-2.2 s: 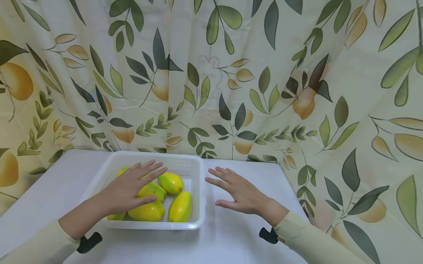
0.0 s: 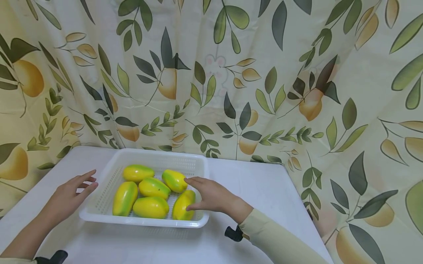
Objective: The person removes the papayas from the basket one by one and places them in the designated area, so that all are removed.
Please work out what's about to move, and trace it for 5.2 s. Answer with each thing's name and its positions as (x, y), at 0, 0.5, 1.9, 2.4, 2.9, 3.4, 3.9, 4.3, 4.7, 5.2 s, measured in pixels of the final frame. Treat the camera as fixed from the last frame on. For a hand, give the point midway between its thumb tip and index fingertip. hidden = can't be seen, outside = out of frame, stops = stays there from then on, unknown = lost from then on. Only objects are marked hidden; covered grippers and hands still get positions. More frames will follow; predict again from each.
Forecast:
left hand: (106, 178) (104, 179) (102, 188) (100, 191) (98, 192) stops
right hand: (192, 194) (190, 185) (187, 174) (186, 172) (184, 172) (184, 175) (183, 177) stops

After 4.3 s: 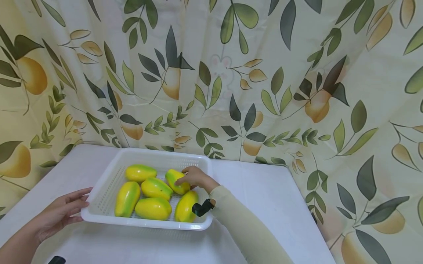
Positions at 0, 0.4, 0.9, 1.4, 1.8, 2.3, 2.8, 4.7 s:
yellow-green papaya: (178, 181) (179, 181) (179, 181) (181, 179) (184, 177) (188, 176) (193, 173) (228, 171)
right hand: (186, 178) (185, 180) (186, 179) (189, 175) (192, 174) (195, 174) (202, 171) (236, 170)

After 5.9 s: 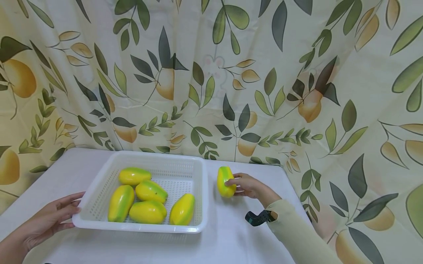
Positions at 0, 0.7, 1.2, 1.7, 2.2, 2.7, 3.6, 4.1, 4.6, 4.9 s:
right hand: (236, 181) (236, 184) (235, 186) (237, 185) (238, 184) (240, 181) (217, 182) (200, 191) (191, 199) (187, 202)

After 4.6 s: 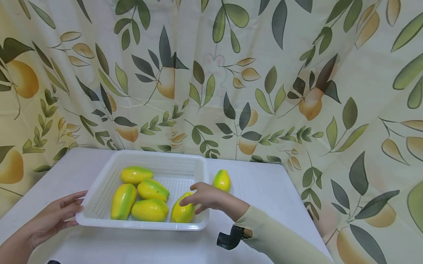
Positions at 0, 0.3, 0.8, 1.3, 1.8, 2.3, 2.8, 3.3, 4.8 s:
yellow-green papaya: (183, 208) (180, 208) (177, 209) (176, 208) (174, 208) (172, 208) (173, 206) (173, 201) (182, 186)
right hand: (192, 197) (189, 200) (185, 202) (183, 205) (181, 206) (180, 206) (182, 201) (183, 195) (193, 181)

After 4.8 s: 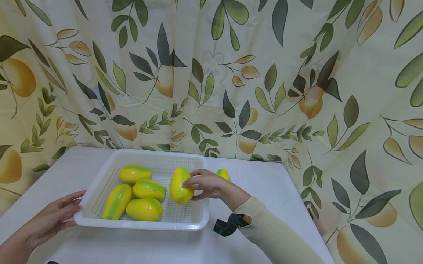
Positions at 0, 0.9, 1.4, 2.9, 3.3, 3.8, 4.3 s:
yellow-green papaya: (181, 186) (196, 178) (209, 173) (238, 176) (240, 180) stops
right hand: (192, 180) (207, 174) (220, 169) (248, 172) (251, 177) (252, 180) (252, 181)

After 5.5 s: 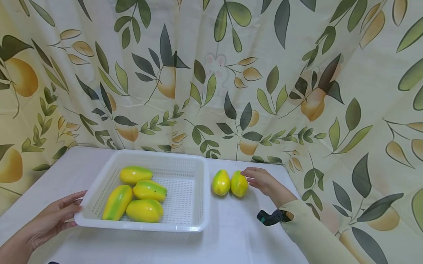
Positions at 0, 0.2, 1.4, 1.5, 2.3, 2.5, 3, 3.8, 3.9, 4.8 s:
right hand: (251, 172) (247, 170) (182, 177) (178, 180) (156, 199) (156, 201) (155, 204) stops

